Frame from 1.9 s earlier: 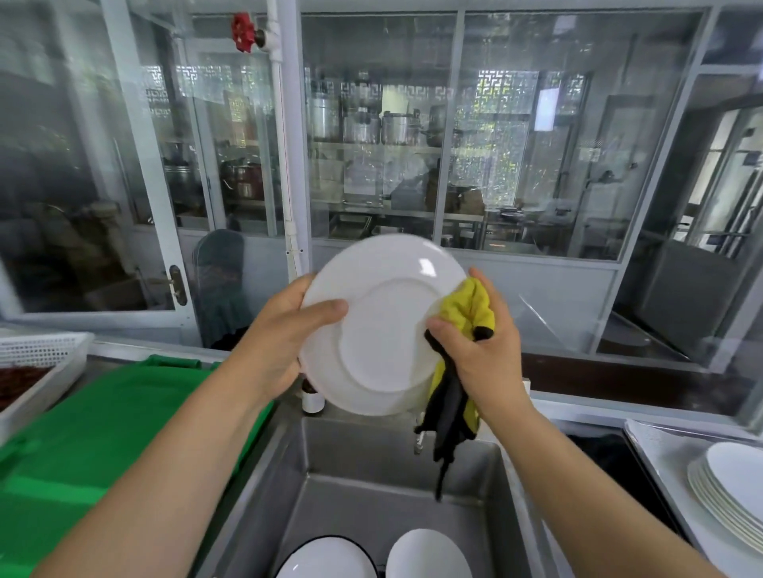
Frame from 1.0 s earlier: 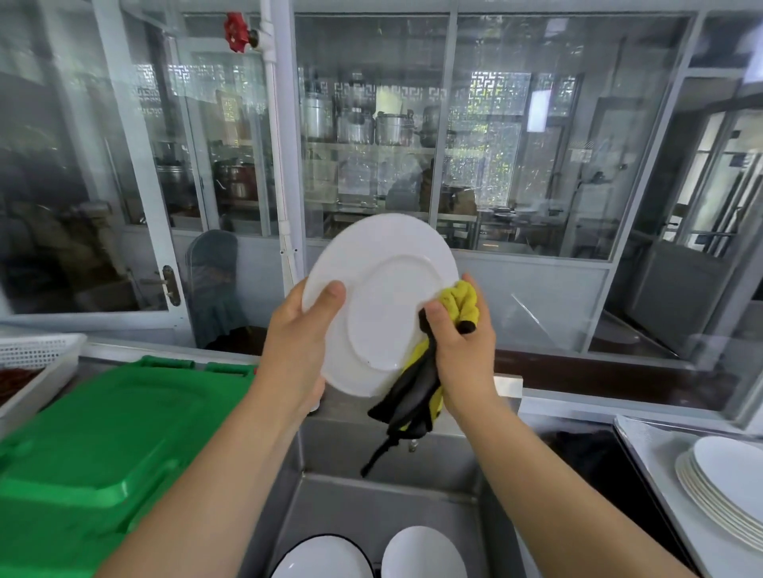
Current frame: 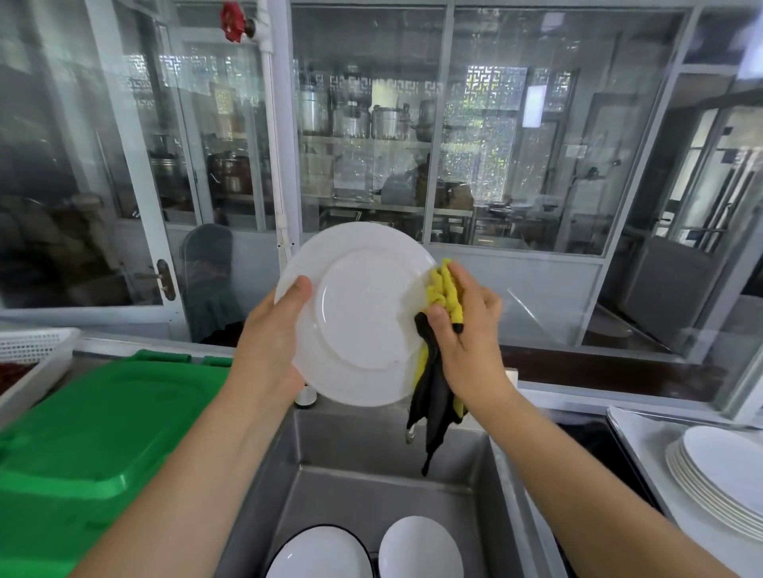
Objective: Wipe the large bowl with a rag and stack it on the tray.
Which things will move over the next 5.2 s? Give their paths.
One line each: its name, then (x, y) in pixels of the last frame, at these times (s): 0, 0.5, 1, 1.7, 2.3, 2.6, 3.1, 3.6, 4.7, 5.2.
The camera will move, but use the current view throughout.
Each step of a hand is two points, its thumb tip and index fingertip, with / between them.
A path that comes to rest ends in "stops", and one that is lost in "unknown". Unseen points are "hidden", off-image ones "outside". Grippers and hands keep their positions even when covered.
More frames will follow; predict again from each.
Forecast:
white plate: (360, 313) (366, 303) (344, 304) (380, 367) (523, 427) (661, 457) (756, 470) (734, 470) (719, 460) (719, 460)
yellow and black rag: (439, 348) (395, 386) (402, 369) (417, 410) (621, 502) outside outside outside outside outside
left hand: (306, 278)/(317, 273) (306, 291)/(320, 296) (273, 284)/(284, 281) (321, 328)/(327, 329) (498, 375)/(510, 374) (687, 418)/(706, 422) outside (760, 499)/outside outside (619, 487)/(605, 484)
right hand: (432, 305)/(450, 266) (350, 387)/(339, 352) (386, 351)/(382, 320) (409, 399)/(398, 362) (607, 494)/(604, 449) outside outside outside outside outside

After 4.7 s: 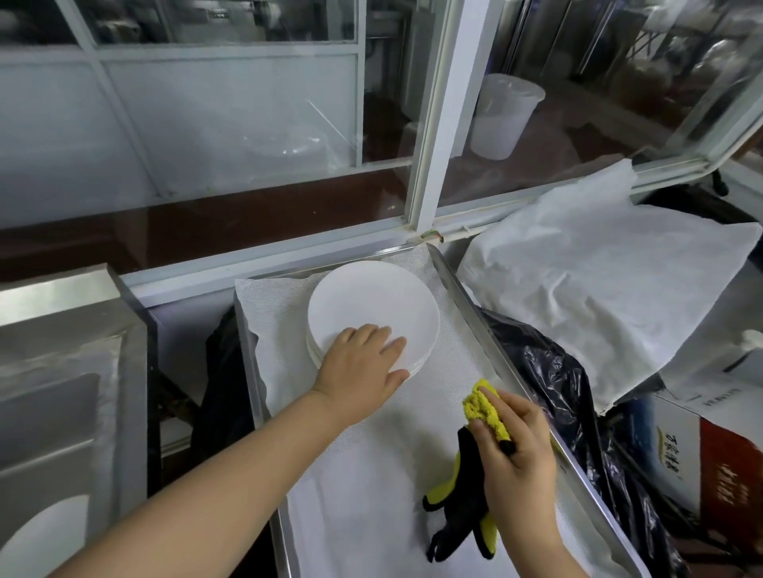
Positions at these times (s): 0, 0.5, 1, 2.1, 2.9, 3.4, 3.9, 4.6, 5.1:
white plate: (48, 540) (48, 540) (48, 540) (37, 574) outside hidden hidden hidden hidden
yellow and black rag: (475, 459) (255, 490) outside outside outside hidden hidden hidden hidden
left hand: (396, 383)/(392, 347) (53, 518)/(83, 488) outside outside outside unknown
right hand: (469, 425)/(476, 387) (262, 431)/(249, 383) outside outside outside unknown

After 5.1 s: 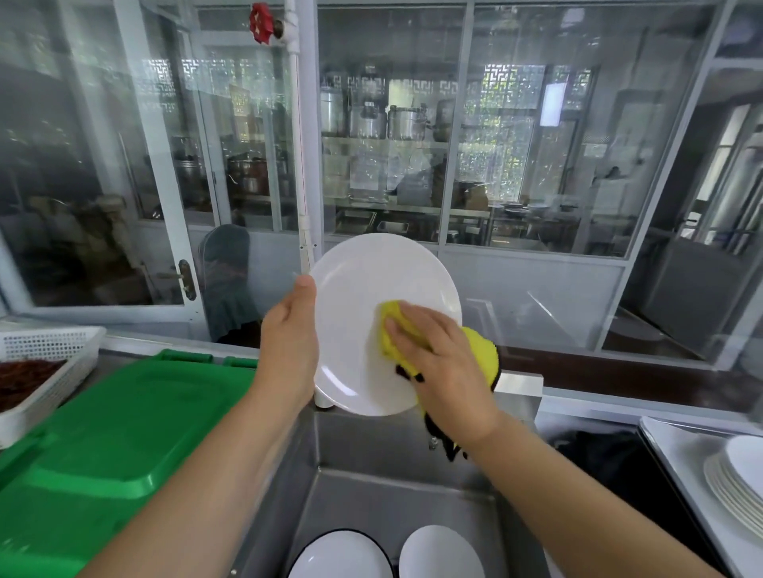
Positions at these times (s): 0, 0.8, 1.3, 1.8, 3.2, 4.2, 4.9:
white plate: (383, 324) (407, 328) (412, 368) (424, 333) (395, 302) (403, 305) (406, 323)
yellow and black rag: (439, 360) (452, 342) (466, 323) (473, 343) (436, 376) (434, 384) (492, 340)
left hand: (301, 274)/(328, 295) (346, 295)/(374, 305) (397, 289)/(388, 327) (379, 293)/(398, 319) (328, 265)/(346, 284) (334, 254)/(366, 283) (332, 272)/(357, 310)
right hand: (411, 355)/(394, 320) (463, 280)/(490, 254) (417, 295)/(423, 257) (479, 282)/(500, 257) (404, 395)/(386, 348) (398, 388)/(371, 358) (471, 294)/(475, 275)

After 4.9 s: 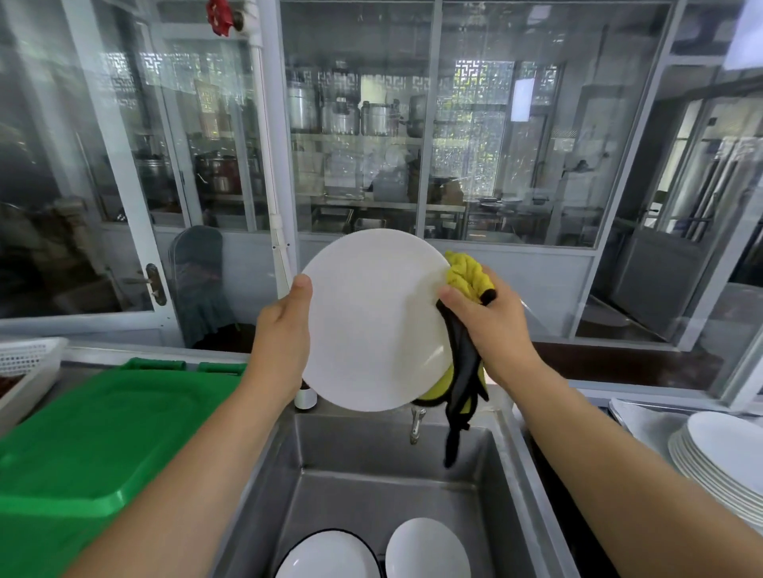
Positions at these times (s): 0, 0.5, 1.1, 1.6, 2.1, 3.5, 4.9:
white plate: (377, 321) (385, 333) (377, 322) (377, 326) (391, 339) (408, 329) (397, 371)
yellow and black rag: (463, 334) (441, 348) (419, 381) (410, 363) (432, 339) (460, 362) (469, 362)
left hand: (299, 272)/(327, 309) (348, 303)/(358, 322) (335, 303)/(340, 304) (333, 291)/(342, 298) (354, 299)/(364, 307) (383, 327)/(392, 306) (378, 329)/(386, 323)
right hand: (441, 289)/(444, 270) (423, 316)/(420, 308) (396, 358)/(417, 309) (363, 363)/(360, 322) (388, 328)/(395, 286) (480, 292)/(472, 309) (449, 308)/(451, 294)

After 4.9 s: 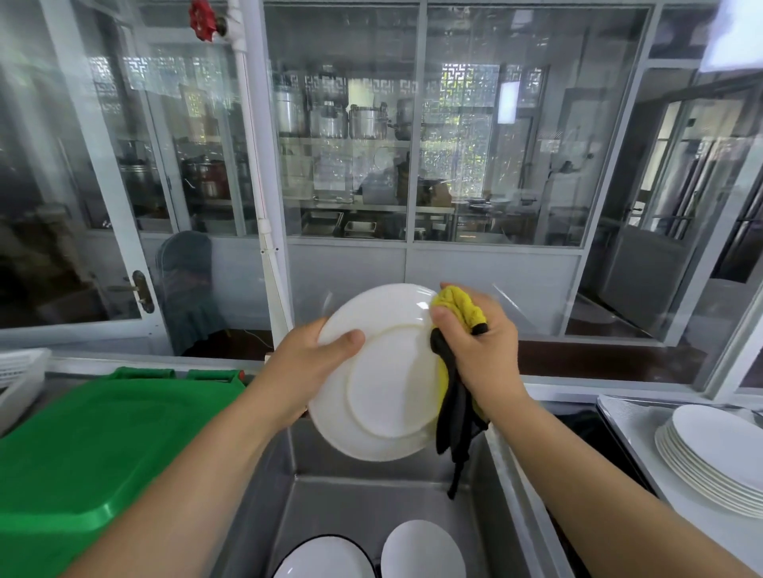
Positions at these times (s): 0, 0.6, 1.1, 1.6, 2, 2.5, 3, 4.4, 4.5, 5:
white plate: (384, 372) (372, 354) (377, 319) (357, 316) (335, 347) (294, 371) (407, 416) (757, 440) stops
yellow and black rag: (455, 361) (452, 354) (423, 389) (412, 394) (423, 354) (338, 417) (439, 442) outside outside outside
left hand: (364, 331)/(372, 324) (334, 305)/(344, 304) (324, 304)/(333, 304) (293, 302)/(308, 302) (280, 315)/(290, 313) (242, 332)/(253, 332) (372, 367)/(380, 374) (749, 478)/outside (738, 477)/outside outside
right hand: (435, 308)/(437, 294) (439, 305)/(441, 275) (361, 380)/(367, 333) (376, 391)/(361, 376) (389, 329)/(384, 300) (322, 413)/(311, 390) (400, 432)/(396, 405) outside outside outside

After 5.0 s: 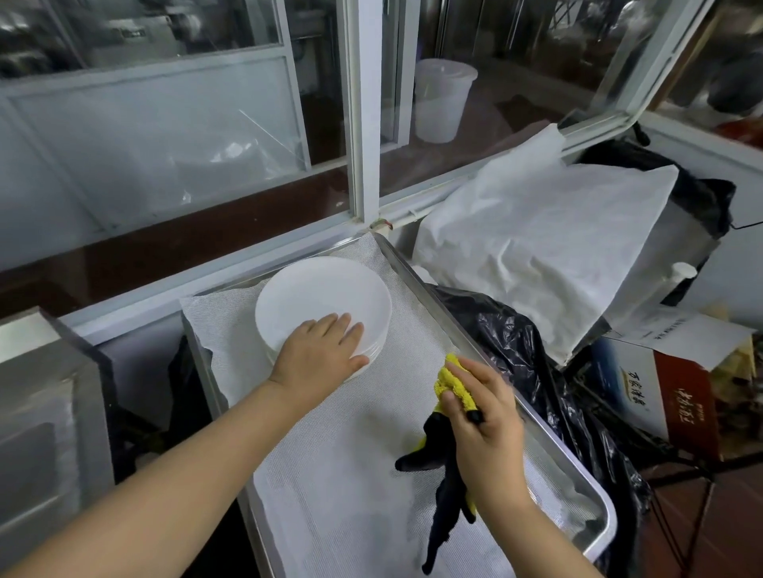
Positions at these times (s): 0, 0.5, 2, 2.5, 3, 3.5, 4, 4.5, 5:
yellow and black rag: (448, 439) (407, 443) outside outside outside hidden hidden hidden hidden
left hand: (362, 359)/(349, 331) (343, 383)/(332, 344) outside outside outside unknown
right hand: (440, 394)/(443, 363) (405, 394)/(401, 365) outside outside outside unknown

